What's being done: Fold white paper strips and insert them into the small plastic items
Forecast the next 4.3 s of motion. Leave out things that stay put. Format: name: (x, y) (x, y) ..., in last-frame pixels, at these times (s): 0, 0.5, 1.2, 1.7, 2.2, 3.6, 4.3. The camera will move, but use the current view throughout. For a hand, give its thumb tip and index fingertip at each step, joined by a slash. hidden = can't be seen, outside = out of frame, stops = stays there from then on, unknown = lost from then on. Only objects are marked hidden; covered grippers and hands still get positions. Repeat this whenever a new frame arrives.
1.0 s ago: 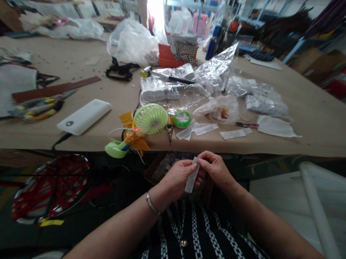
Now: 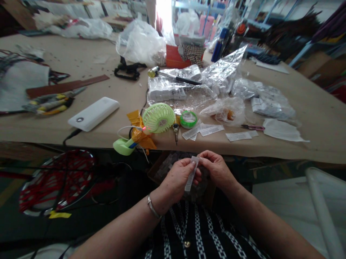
white paper label strip: (191, 174) (183, 167) (177, 157) (177, 155) (175, 160) hidden hidden
small pink thread snips: (253, 127) (253, 127) (253, 127) (253, 127) (253, 127) (234, 136) (206, 168)
left hand: (199, 161)/(200, 165) (188, 158)/(190, 166) (175, 149)/(178, 152) (174, 148)/(178, 151) (174, 151)/(178, 155) (165, 149)/(170, 132) (168, 142)/(174, 124)
right hand: (199, 159)/(199, 162) (187, 155)/(188, 158) (179, 147)/(180, 150) (179, 146)/(179, 149) (181, 152)/(180, 152) (235, 140)/(236, 138) (211, 172)/(210, 171)

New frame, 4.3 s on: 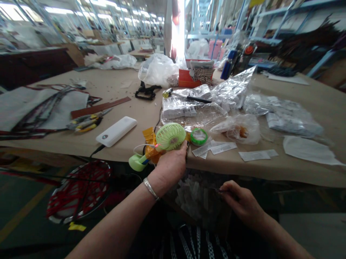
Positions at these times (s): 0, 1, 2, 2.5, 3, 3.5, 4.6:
small pink thread snips: (219, 191) (196, 162) (196, 161) (197, 163) (195, 162) (196, 164) (187, 171)
right hand: (224, 195)/(223, 194) (205, 168)/(200, 164) (204, 167)/(199, 164) (205, 168)/(199, 165) (204, 168)/(199, 166) (203, 170)/(200, 169) (189, 176)/(185, 172)

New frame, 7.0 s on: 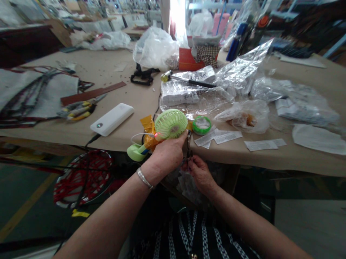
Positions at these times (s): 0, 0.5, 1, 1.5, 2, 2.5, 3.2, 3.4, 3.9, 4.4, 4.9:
small pink thread snips: (189, 158) (189, 159) (189, 159) (191, 165) (286, 141) (287, 130) stops
white paper label strip: hidden hidden hidden hidden hidden hidden hidden hidden (209, 141) (207, 142) (210, 154)
right hand: (189, 162)/(188, 162) (189, 162)/(188, 163) (189, 162)/(188, 163) (192, 170)/(189, 173) (288, 146)/(277, 136) (256, 129)/(246, 120) (205, 148)/(206, 144) (203, 153)/(199, 144) (206, 150)/(203, 150) (206, 152)/(204, 152) (215, 162)/(209, 163)

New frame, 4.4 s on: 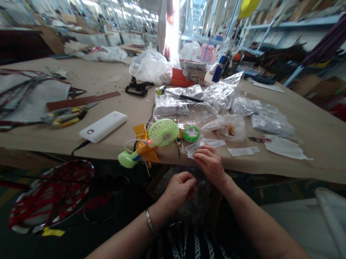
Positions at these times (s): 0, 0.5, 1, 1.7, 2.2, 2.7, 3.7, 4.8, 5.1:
white paper label strip: (196, 149) (198, 159) (197, 174) (198, 180) (197, 183) (196, 183) (193, 184) (191, 191) (187, 198)
white paper label strip: hidden hidden (214, 144) (215, 150) (198, 177) hidden hidden hidden hidden
white paper label strip: hidden hidden hidden hidden hidden (242, 149) (195, 181) hidden hidden
left hand: (196, 180)/(195, 185) (193, 163)/(200, 167) (202, 168)/(203, 169) (202, 171)/(204, 173) (202, 171)/(202, 173) (201, 175)/(202, 176) (202, 176)/(201, 178) (197, 179)/(200, 184) (196, 187)/(198, 194)
right hand: (195, 158)/(193, 158) (202, 167)/(198, 167) (207, 168)/(205, 157) (218, 160)/(213, 159) (202, 189)/(197, 191) (225, 169)/(225, 156) (197, 195)/(192, 195) (195, 175)/(195, 177) (193, 181)/(190, 179)

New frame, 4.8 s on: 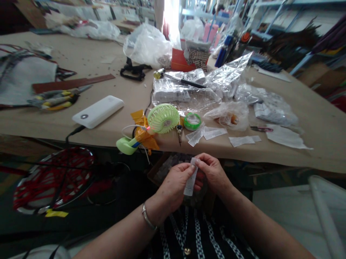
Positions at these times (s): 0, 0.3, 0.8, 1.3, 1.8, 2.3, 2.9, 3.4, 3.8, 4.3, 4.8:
white paper label strip: (191, 177) (187, 183) (190, 191) (184, 185) (180, 176) (180, 162) (180, 157) (180, 156) (180, 162) hidden hidden
white paper label strip: hidden hidden hidden hidden hidden hidden hidden hidden hidden (194, 136) (193, 159)
left hand: (198, 165)/(200, 170) (197, 173)/(198, 180) (200, 181)/(202, 189) (192, 175)/(193, 183) (187, 168)/(188, 177) (179, 154)/(182, 157) (178, 150)/(181, 152) (178, 147)/(181, 151) (177, 154)/(180, 158) (177, 163)/(181, 163) (193, 152)/(195, 155)
right hand: (196, 161)/(196, 164) (194, 167)/(190, 165) (196, 182)/(186, 177) (192, 173)/(186, 162) (184, 162)/(185, 165) (183, 153)/(183, 156) (183, 149)/(183, 151) (183, 147)/(182, 150) (186, 156)/(185, 156) (195, 144)/(191, 141) (196, 168)/(190, 167)

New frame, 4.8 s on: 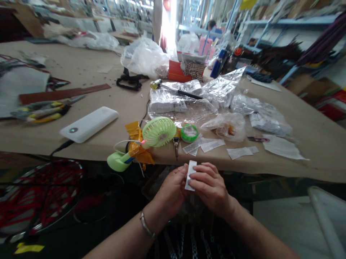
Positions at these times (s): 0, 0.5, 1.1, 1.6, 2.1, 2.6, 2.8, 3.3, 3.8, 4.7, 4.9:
white paper label strip: (191, 176) (189, 188) (193, 189) (191, 188) (190, 189) (194, 190) (193, 193) (188, 189) (188, 191) (189, 203) (190, 205)
white paper label strip: (212, 145) (212, 146) (193, 184) hidden hidden hidden hidden hidden hidden hidden hidden
white paper label strip: hidden hidden hidden (241, 155) (243, 152) (247, 153) (204, 183) hidden hidden hidden hidden
left hand: (192, 168)/(193, 171) (193, 175)/(195, 174) (198, 177)/(200, 177) (196, 174)/(196, 177) (194, 178)/(196, 178) (197, 180)/(198, 180) (199, 181)/(201, 179) (192, 179)/(190, 178) (194, 180)/(195, 179) (197, 195)/(200, 203) (199, 197)/(201, 204)
right hand: (194, 186)/(188, 185) (209, 158)/(206, 151) (199, 196)/(194, 198) (196, 198)/(191, 200) (230, 165)/(233, 151) (242, 164)/(237, 157) (210, 192)/(203, 188) (191, 197)/(185, 197) (199, 190)/(196, 179) (197, 196)/(185, 182) (197, 198)/(190, 192)

